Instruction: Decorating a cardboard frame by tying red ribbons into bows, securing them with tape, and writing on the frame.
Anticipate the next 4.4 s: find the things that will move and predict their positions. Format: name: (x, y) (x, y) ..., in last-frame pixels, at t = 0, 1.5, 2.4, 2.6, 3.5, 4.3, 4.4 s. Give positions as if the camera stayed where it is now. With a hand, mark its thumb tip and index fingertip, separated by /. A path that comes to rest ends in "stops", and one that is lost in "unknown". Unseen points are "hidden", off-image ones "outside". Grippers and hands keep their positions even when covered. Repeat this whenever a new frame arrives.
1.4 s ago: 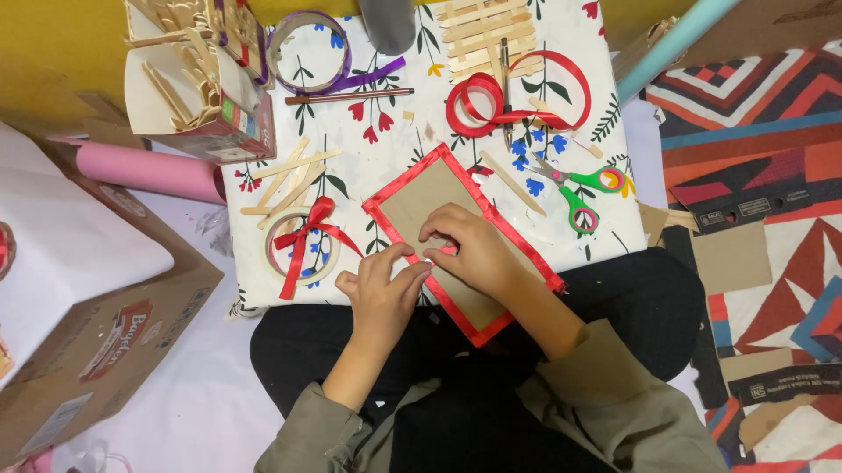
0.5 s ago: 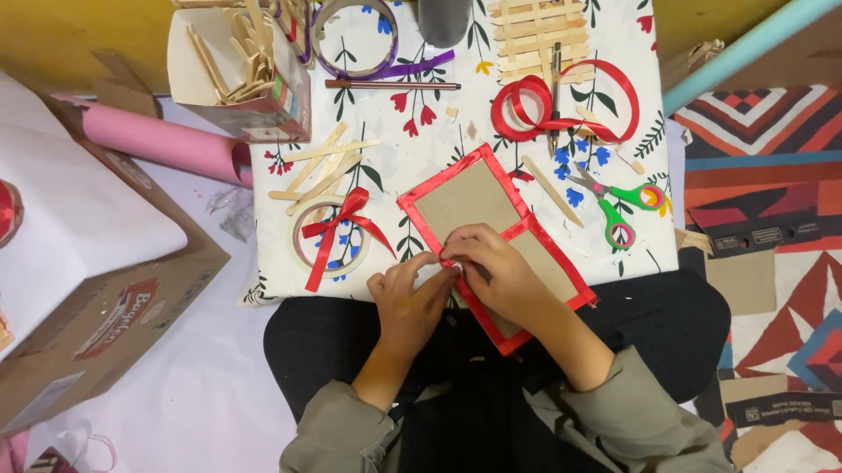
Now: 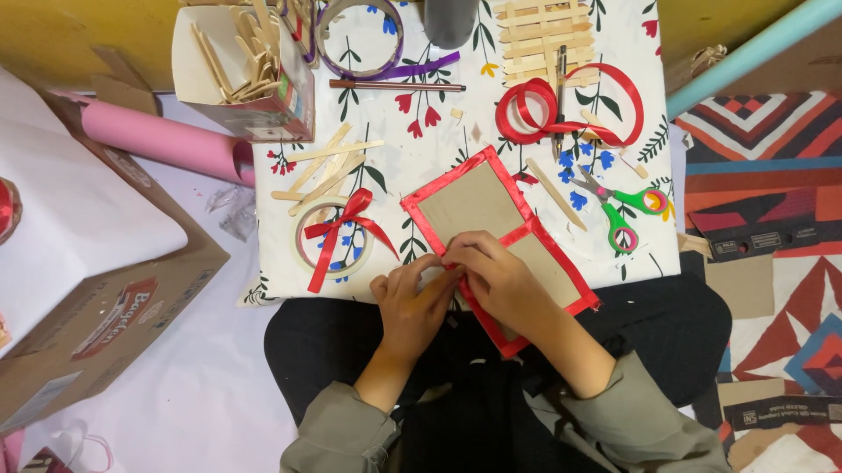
cardboard frame with red ribbon border: (500, 250) (501, 251) (500, 251) (500, 252) (508, 284) (581, 312) (588, 313)
left hand: (458, 273)/(458, 271) (459, 274)/(459, 271) (462, 275)/(460, 273) (457, 283)/(456, 275) (465, 345)/(468, 332) (514, 388)/(509, 391) (518, 391)/(515, 396)
right hand: (466, 264)/(442, 257) (465, 260)/(439, 250) (480, 251)/(476, 235) (538, 240)/(548, 212) (553, 292)/(542, 271) (531, 383)/(578, 410) (532, 382)/(579, 415)

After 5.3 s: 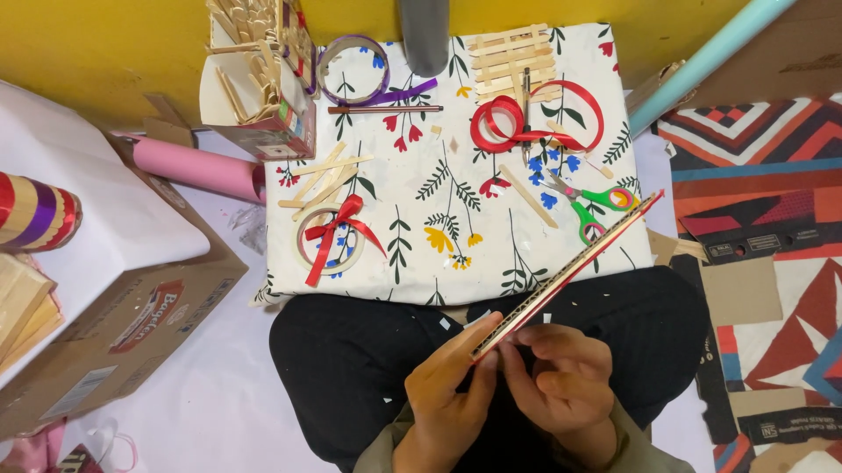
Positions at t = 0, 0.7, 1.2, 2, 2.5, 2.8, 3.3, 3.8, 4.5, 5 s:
cardboard frame with red ribbon border: (559, 282) (556, 278) (551, 277) (533, 281) (529, 282) (528, 286) (528, 282) stops
left hand: (493, 359)/(494, 324) (492, 354)/(490, 338) (494, 355)/(494, 333) (492, 348)/(491, 335) (488, 346)/(493, 334) (487, 344)/(493, 333) (489, 345)/(489, 323) (486, 339)/(490, 321) stops
right hand: (506, 358)/(549, 383) (504, 357)/(548, 375) (507, 345)/(549, 367) (506, 335)/(539, 354) (507, 332)/(546, 336) (503, 342)/(541, 359) (500, 343)/(533, 356) (497, 341)/(533, 353) (504, 333)/(535, 337) (497, 333)/(526, 337)

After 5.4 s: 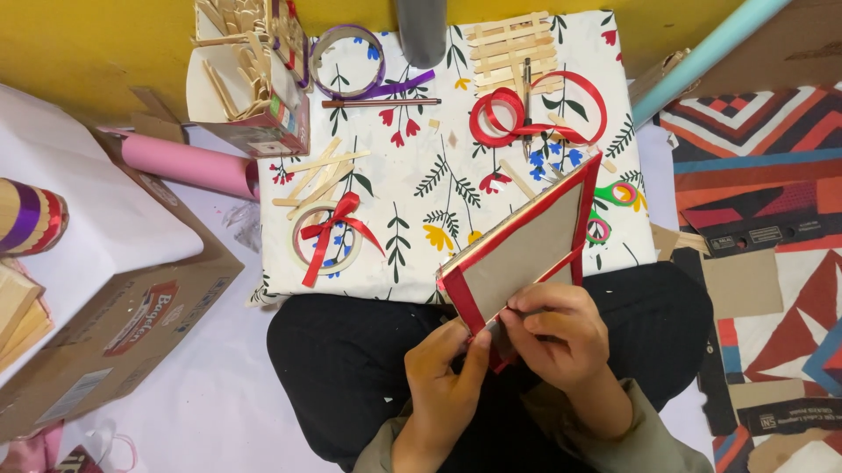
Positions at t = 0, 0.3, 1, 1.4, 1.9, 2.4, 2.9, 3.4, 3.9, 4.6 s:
cardboard frame with red ribbon border: (524, 275) (524, 275) (522, 275) (517, 274) (524, 275) (522, 271) (522, 269) (519, 267) (509, 267) (482, 249)
left hand: (485, 336)/(491, 324) (487, 335)/(492, 318) (485, 333)/(493, 321) (480, 332)/(488, 322) (486, 329)/(494, 315) (486, 328)/(492, 307) (486, 323)/(493, 313) (482, 320)/(489, 321) (480, 316)/(484, 295) (442, 268)/(434, 241)
right hand: (504, 320)/(535, 321) (499, 326)/(531, 323) (498, 319)/(532, 318) (504, 312)/(537, 314) (501, 327)/(526, 342) (499, 324)/(522, 335) (495, 322)/(525, 331) (491, 320)/(523, 317) (481, 304)/(495, 282) (557, 235)/(596, 219)

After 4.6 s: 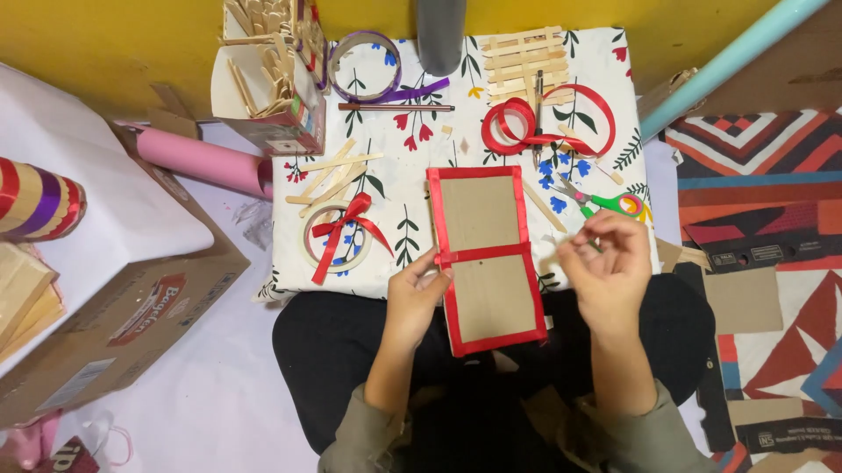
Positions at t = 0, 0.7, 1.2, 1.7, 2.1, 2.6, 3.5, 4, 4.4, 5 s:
red ribbon bow: (346, 219) (338, 223) (393, 242) (459, 280) (441, 285) (443, 261) (430, 254) (433, 257) (432, 255) (406, 245)
left hand: (446, 274)/(438, 248) (345, 241)/(320, 216) (382, 241)/(384, 238) (451, 273)/(460, 271) (451, 287)/(467, 268) (432, 304)/(408, 267) (428, 261)/(426, 249) (430, 267)/(435, 251) (437, 263)/(434, 258) (410, 250)/(405, 243)
right hand: (560, 244)/(598, 229) (624, 210)/(640, 208) (578, 231)/(583, 222) (469, 285)/(464, 268) (471, 286)/(469, 266) (470, 264)/(466, 253) (448, 263)/(441, 242) (448, 262)/(443, 248) (449, 261)/(443, 249) (418, 251)/(415, 240)

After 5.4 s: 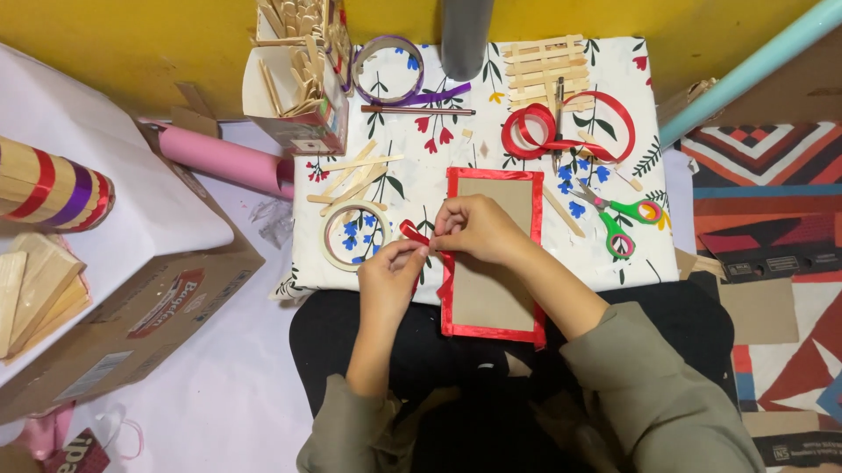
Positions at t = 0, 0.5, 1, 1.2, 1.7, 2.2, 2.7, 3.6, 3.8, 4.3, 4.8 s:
cardboard frame with red ribbon border: (493, 252) (493, 252) (493, 252) (493, 252) (493, 252) (493, 252) (493, 252) (507, 227) (524, 190) (508, 205) (504, 238)
red ribbon bow: (432, 243) (453, 241) (452, 241) (452, 240) (456, 243) (457, 245) (455, 245) (454, 236) (463, 207) (456, 218) (461, 249)
left hand: (424, 252)/(421, 247) (447, 253)/(445, 249) (449, 253)/(447, 251) (449, 255)/(448, 249) (450, 257)/(449, 247) (450, 262)/(453, 254) (441, 264)/(453, 253) (456, 303)/(452, 289) (455, 288)/(448, 277) (466, 283)/(468, 273) (469, 312)/(472, 304)
right hand: (435, 249)/(438, 237) (460, 248)/(461, 238) (458, 249)/(460, 236) (458, 249)/(462, 234) (475, 265)/(485, 256) (467, 259)/(465, 259) (462, 264)/(463, 255) (553, 284)/(542, 272) (573, 247)/(564, 233) (591, 229)/(577, 214) (569, 236)/(558, 235)

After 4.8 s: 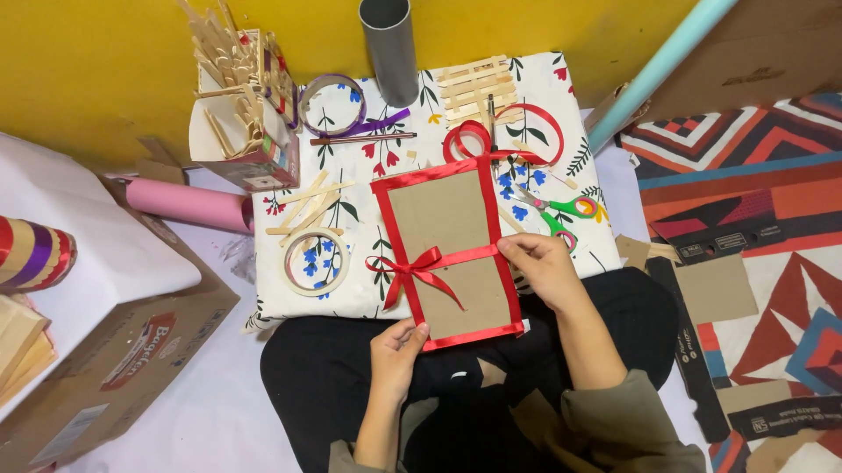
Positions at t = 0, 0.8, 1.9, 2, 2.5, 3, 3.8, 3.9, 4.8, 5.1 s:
cardboard frame with red ribbon border: (447, 255) (446, 268) (447, 274) (444, 272) stops
red ribbon bow: (408, 269) (408, 280) (422, 304) (420, 302) (411, 299) (415, 300) stops
black pen: (492, 134) (492, 134) (492, 134) (490, 141) (516, 179) (548, 217) (420, 232) (416, 228) (417, 244) (419, 241)
left hand: (424, 329)/(428, 321) (425, 340)/(430, 333) (475, 343)/(480, 344) (476, 338)/(479, 336) (364, 317)/(367, 306) (390, 297)/(392, 286) stops
right hand: (503, 245)/(495, 246) (494, 242)/(489, 240) (530, 197)/(529, 196) (493, 183)/(505, 184) (536, 191)/(535, 183) (578, 263)/(549, 246) (395, 255)/(389, 247) (393, 254)/(387, 247) (378, 256)/(384, 264) (380, 252)/(389, 266)

